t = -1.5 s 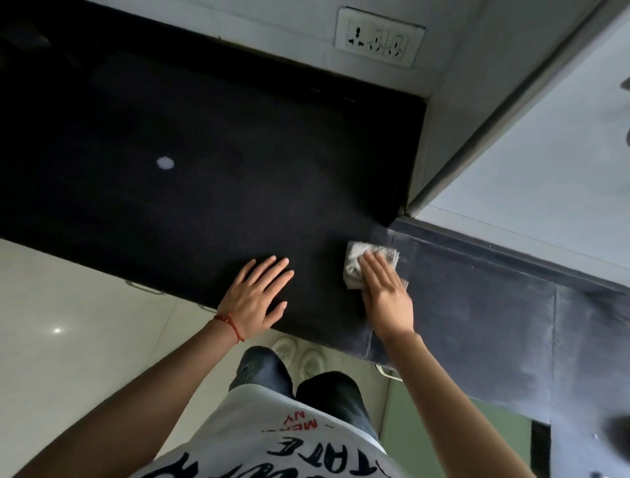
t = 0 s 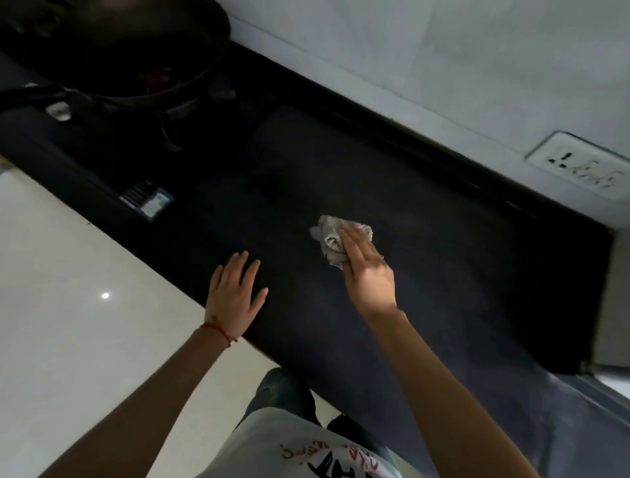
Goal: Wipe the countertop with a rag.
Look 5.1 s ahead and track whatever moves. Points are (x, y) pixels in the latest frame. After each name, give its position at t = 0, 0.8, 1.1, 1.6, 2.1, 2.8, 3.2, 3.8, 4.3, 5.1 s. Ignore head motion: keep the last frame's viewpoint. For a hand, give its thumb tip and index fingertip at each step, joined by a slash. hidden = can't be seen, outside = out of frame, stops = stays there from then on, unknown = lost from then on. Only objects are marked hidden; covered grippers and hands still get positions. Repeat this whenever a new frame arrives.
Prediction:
gray folded rag: (344, 239) (321, 211) (313, 238) (317, 198) (307, 202) (169, 315) (109, 341) (38, 291) outside outside
left hand: (263, 292)/(253, 269) (255, 281)/(247, 255) (255, 281)/(248, 256) (255, 281)/(248, 256) (252, 280)/(247, 260) (131, 446)/(119, 439) outside outside outside outside
right hand: (346, 259)/(339, 234) (314, 231)/(311, 211) (313, 253)/(306, 232) (315, 214)/(311, 190) (307, 219)/(299, 194) (180, 320)/(171, 300) (107, 342)/(111, 334) (38, 285)/(39, 292) outside outside

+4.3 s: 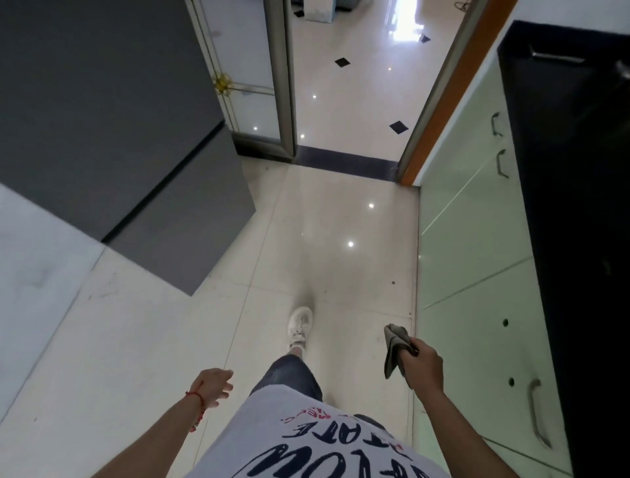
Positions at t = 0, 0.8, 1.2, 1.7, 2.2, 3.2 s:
gray folded rag: (398, 349) (420, 232) (451, 172) (471, 160) (505, 149) outside
left hand: (233, 372)/(234, 381) (314, 174)/(311, 183) (353, 138)/(351, 145) (437, 102)/(433, 109) (498, 109)/(504, 105) (574, 126)/(582, 127)
right hand: (400, 344)/(393, 347) (422, 228)/(418, 232) (456, 172)/(449, 173) (470, 162)/(466, 161) (500, 156)/(507, 145) outside

